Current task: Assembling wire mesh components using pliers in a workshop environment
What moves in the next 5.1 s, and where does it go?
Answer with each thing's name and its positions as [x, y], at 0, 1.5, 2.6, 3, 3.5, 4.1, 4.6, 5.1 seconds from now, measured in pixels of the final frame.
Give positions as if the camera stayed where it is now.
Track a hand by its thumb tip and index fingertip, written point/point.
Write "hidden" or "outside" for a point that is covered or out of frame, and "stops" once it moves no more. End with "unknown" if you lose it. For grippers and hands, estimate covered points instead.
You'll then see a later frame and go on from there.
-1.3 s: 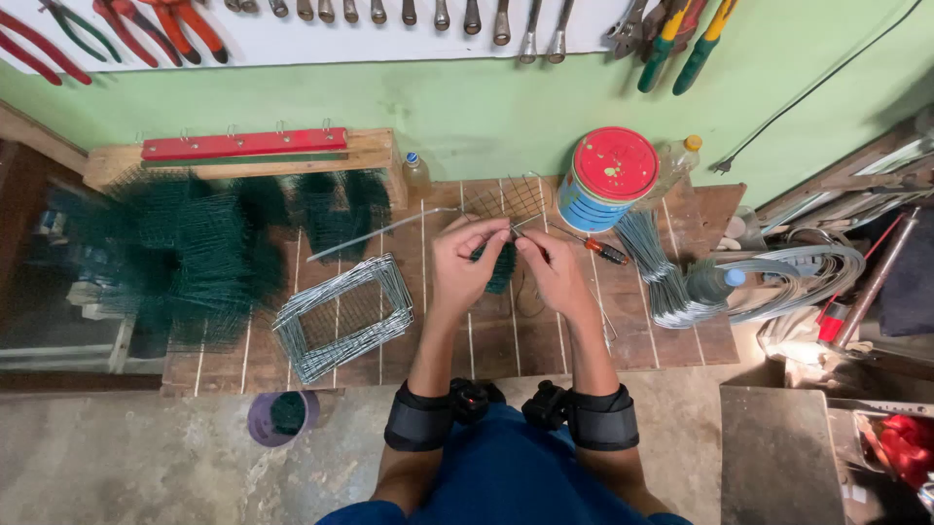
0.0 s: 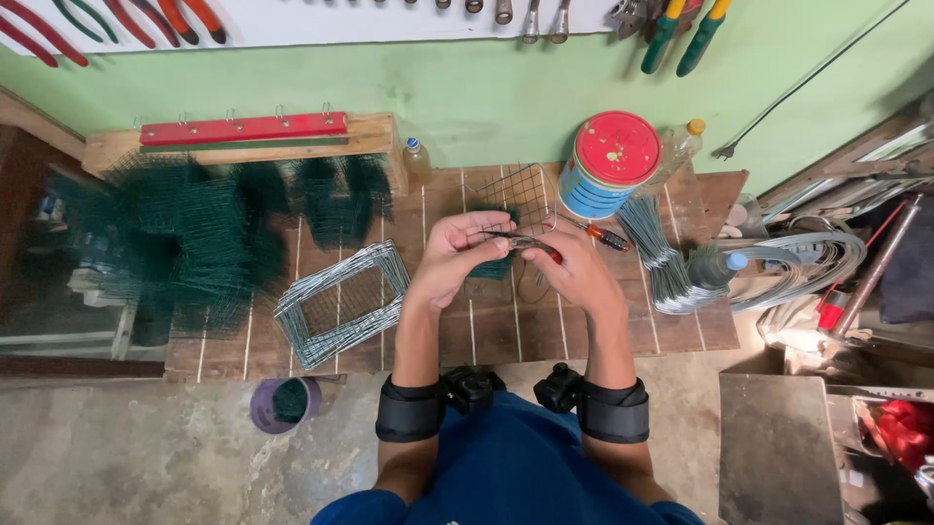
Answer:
red-handled pliers: [537, 245] [556, 242] [607, 238] [595, 231] [565, 235] [539, 253] [536, 241] [518, 243]
small green wire mesh square: [514, 198] [525, 188] [537, 202] [532, 194] [506, 193] [483, 204] [483, 190] [469, 195]
bent silver wire frame: [525, 216] [498, 176] [505, 188] [501, 168] [472, 169] [445, 178] [448, 161] [434, 167]
left hand: [502, 246]/[508, 218] [526, 232]/[525, 205] [544, 261]/[538, 223] [527, 244]/[529, 217] [488, 228]/[492, 216] [459, 240]/[463, 225] [462, 250]/[462, 216] [449, 238]/[447, 215]
right hand: [528, 253]/[529, 238] [525, 251]/[546, 223] [581, 218]/[594, 246] [580, 209]/[580, 233] [542, 216]/[545, 240] [517, 232]/[512, 243] [522, 222]/[520, 244] [497, 225]/[492, 242]

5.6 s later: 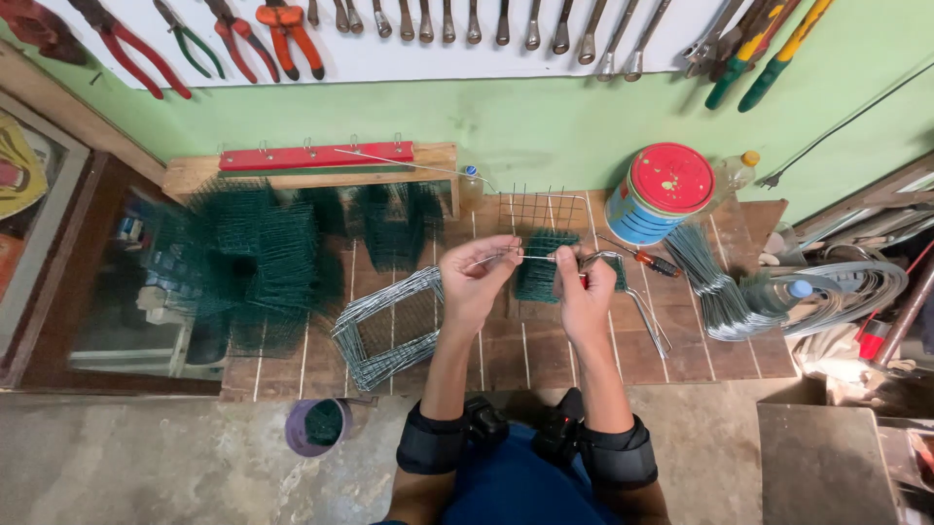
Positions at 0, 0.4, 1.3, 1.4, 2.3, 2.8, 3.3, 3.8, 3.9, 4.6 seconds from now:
red-handled pliers: [584, 268] [583, 275] [596, 272] [593, 276] [565, 278] [588, 271] [569, 276] [565, 278] [565, 278] [561, 269]
small green wire mesh square: [543, 220] [538, 225] [557, 217] [555, 222] [515, 235] [554, 211] [531, 217] [524, 215] [524, 215] [515, 227]
bent silver wire frame: [501, 193] [498, 196] [534, 189] [526, 190] [483, 206] [533, 176] [510, 182] [503, 184] [503, 185] [482, 198]
left hand: [515, 256]/[513, 238] [515, 259]/[512, 243] [531, 282]/[517, 227] [537, 285]/[533, 236] [519, 272]/[506, 251] [508, 263]/[493, 263] [524, 257]/[526, 252] [520, 252]/[521, 251] [519, 252]/[520, 251] [514, 261]/[508, 235]
right hand: [563, 250]/[556, 266] [562, 254]/[556, 274] [585, 253]/[575, 270] [578, 254]/[568, 269] [540, 263]/[538, 282] [571, 249]/[558, 263] [551, 255]/[550, 282] [545, 255]/[551, 286] [544, 255]/[546, 282] [541, 257]/[537, 269]

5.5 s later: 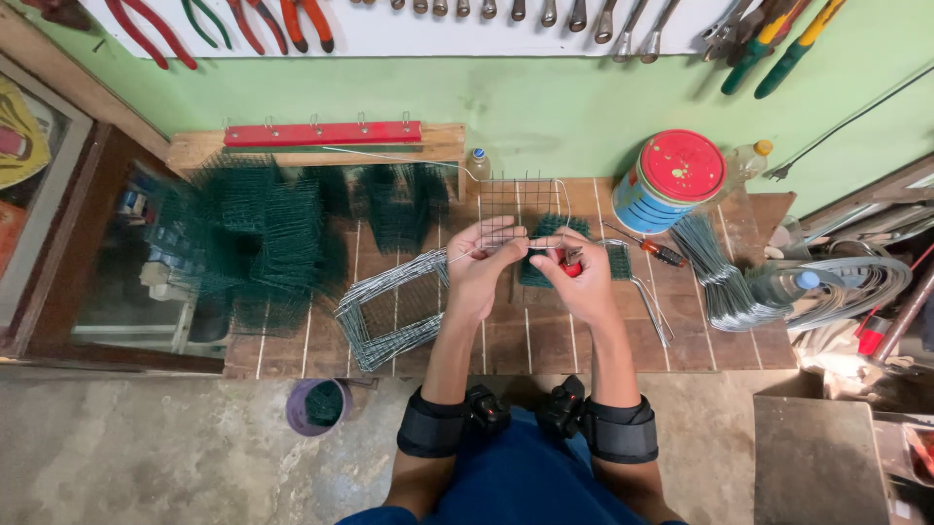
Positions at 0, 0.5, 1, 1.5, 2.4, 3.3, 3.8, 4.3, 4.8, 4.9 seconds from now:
red-handled pliers: [572, 264] [583, 261] [576, 251] [578, 249] [599, 222] [609, 236] [615, 233] [595, 237] stops
small green wire mesh square: [520, 211] [527, 213] [532, 214] [533, 214] [486, 215] [562, 176] [559, 169] [535, 177] stops
bent silver wire frame: [485, 181] [494, 182] [498, 185] [502, 184] [527, 253] [578, 213] [584, 208] [562, 213] stops
left hand: [519, 244]/[511, 220] [528, 246]/[526, 224] [529, 246]/[527, 225] [530, 247]/[527, 222] [491, 220]/[474, 183] [536, 220]/[538, 188] [532, 216]/[529, 179] [511, 208]/[503, 186] stops
right hand: [533, 263]/[533, 247] [549, 254]/[551, 251] [548, 248]/[550, 251] [552, 249]/[552, 250] [569, 217]/[571, 203] [613, 207]/[595, 219] [612, 208]/[591, 219] [584, 215]/[564, 226] stops

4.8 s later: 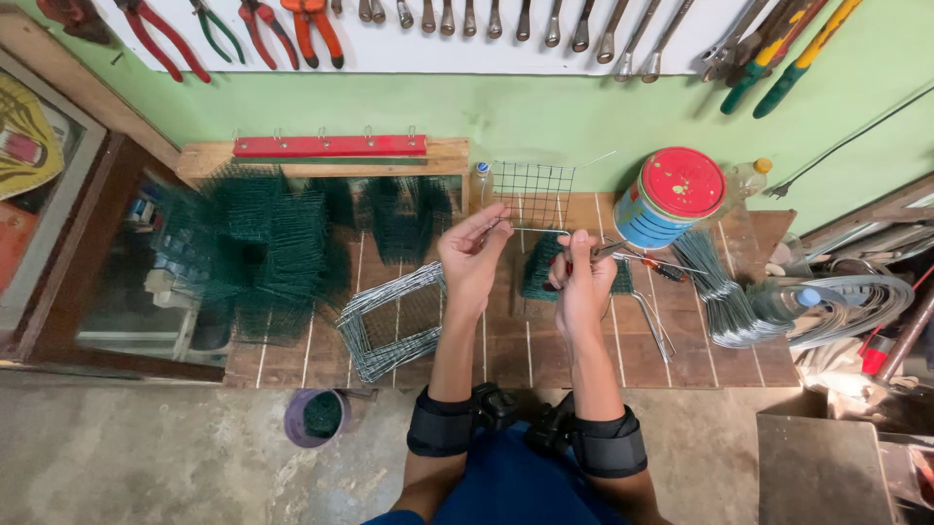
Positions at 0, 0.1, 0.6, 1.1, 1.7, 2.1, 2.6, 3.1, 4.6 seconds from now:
red-handled pliers: [593, 255] [590, 255] [592, 254] [587, 255] [577, 263] [582, 262] [579, 261] [579, 260] [566, 271]
small green wire mesh square: [533, 195] [531, 196] [526, 200] [523, 200] [519, 201] [523, 200] [516, 201] [511, 206] [497, 213]
bent silver wire frame: [560, 232] [558, 232] [557, 234] [554, 236] [545, 240] [550, 239] [546, 240] [544, 242] [533, 248]
left hand: [506, 227]/[502, 205] [506, 228]/[499, 207] [513, 246]/[512, 209] [511, 242]/[501, 201] [501, 233]/[496, 207] [504, 235]/[500, 207] [499, 235]/[495, 209] [520, 250]/[515, 213] [511, 247]/[510, 219]
right hand: [584, 234]/[564, 246] [583, 233]/[563, 243] [582, 234]/[561, 243] [574, 237]/[555, 247] [562, 243]/[545, 250] [568, 243]/[550, 251] [563, 241]/[545, 250] [564, 242]/[547, 252] [547, 248]/[532, 260]

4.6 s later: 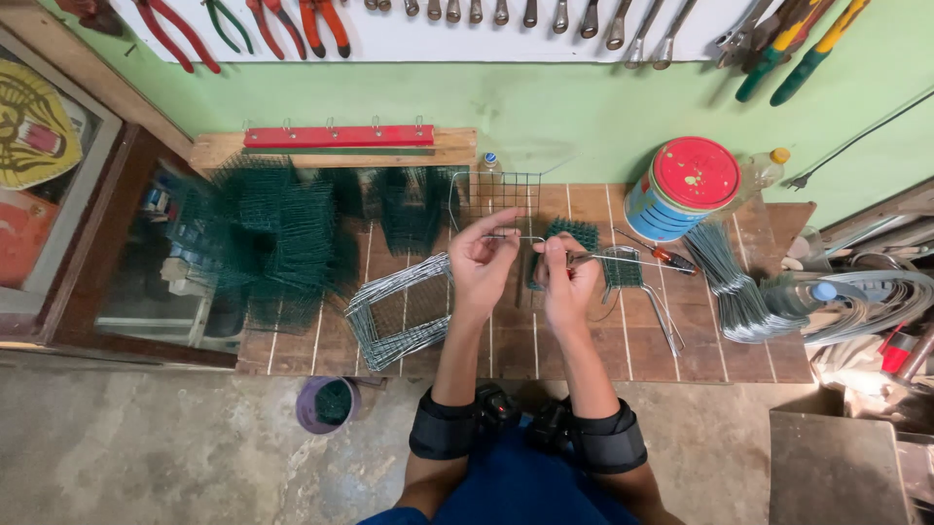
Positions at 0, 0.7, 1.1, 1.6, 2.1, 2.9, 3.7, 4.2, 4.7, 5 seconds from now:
red-handled pliers: [572, 264] [577, 265] [571, 268] [570, 267] [579, 265] [579, 265] [573, 257] [642, 265] [729, 291] [729, 291]
small green wire mesh square: [502, 204] [503, 207] [495, 217] [488, 214] [509, 210] [508, 214] [496, 210] [564, 230] [692, 218] [773, 230]
bent silver wire frame: [539, 241] [543, 244] [535, 251] [529, 249] [548, 246] [547, 248] [537, 242] [592, 265] [715, 267] [777, 264]
left hand: [516, 239]/[515, 211] [528, 253]/[523, 213] [524, 243]/[520, 217] [525, 244]/[520, 214] [523, 243]/[527, 213] [519, 238]/[525, 213] [511, 238]/[509, 216] [529, 233]/[521, 197] [619, 230]/[611, 195] [664, 224]/[670, 199]
right hand: [553, 241]/[537, 252] [558, 243]/[543, 253] [548, 247]/[535, 256] [548, 248]/[534, 256] [558, 244]/[543, 253] [559, 243]/[544, 256] [550, 237]/[545, 250] [586, 267]/[589, 261] [708, 275]/[695, 270] [700, 284]/[698, 274]

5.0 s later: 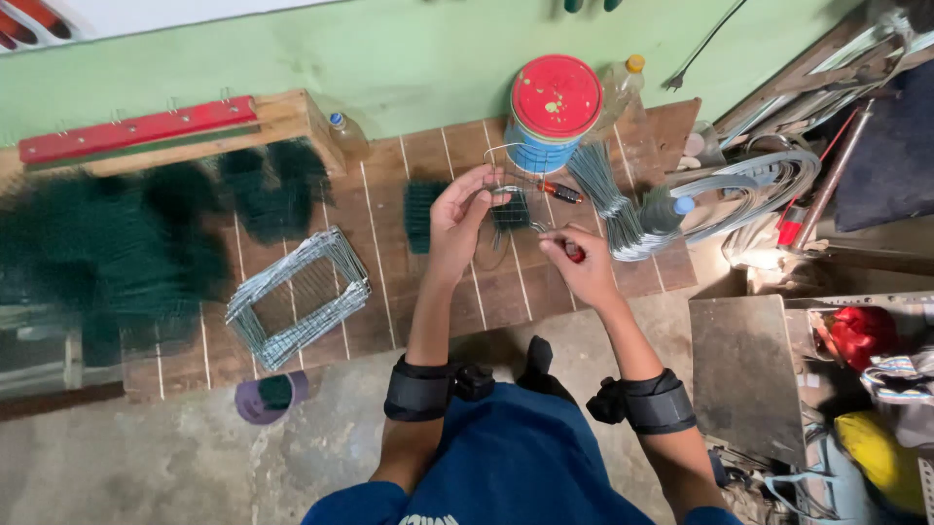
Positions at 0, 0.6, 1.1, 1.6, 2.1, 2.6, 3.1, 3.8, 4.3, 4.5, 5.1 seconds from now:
red-handled pliers: [572, 249] [582, 230] [579, 212] [570, 211] [588, 231] [677, 230] [666, 220] [663, 240] [684, 243] [681, 247] [638, 237]
small green wire mesh square: [509, 190] [551, 154] [554, 141] [557, 152] [557, 152] [557, 152] [557, 152] [557, 152] [557, 152] [557, 152] hidden
bent silver wire frame: [531, 223] [561, 191] [563, 177] [564, 187] stops
bent silver wire frame: hidden hidden hidden hidden hidden hidden hidden [634, 224] [640, 234] [639, 237] [574, 216]
left hand: [488, 192]/[491, 165] [515, 215]/[511, 191] [518, 199]/[512, 182] [510, 186]/[504, 172] [554, 182]/[552, 153] [622, 220]/[611, 217] [611, 222]/[603, 220] [612, 218]/[605, 213] [626, 225]/[616, 221] [624, 227]/[613, 218] [568, 220]/[568, 200]
right hand: [544, 247]/[542, 236] [558, 236]/[561, 226] [547, 213]/[570, 198] [550, 216]/[554, 207] [572, 230]/[569, 218] [666, 219]/[668, 224] [651, 216]/[653, 226] [662, 212]/[662, 222] [680, 223]/[675, 234] [675, 228]/[668, 240] [616, 236]/[608, 244]

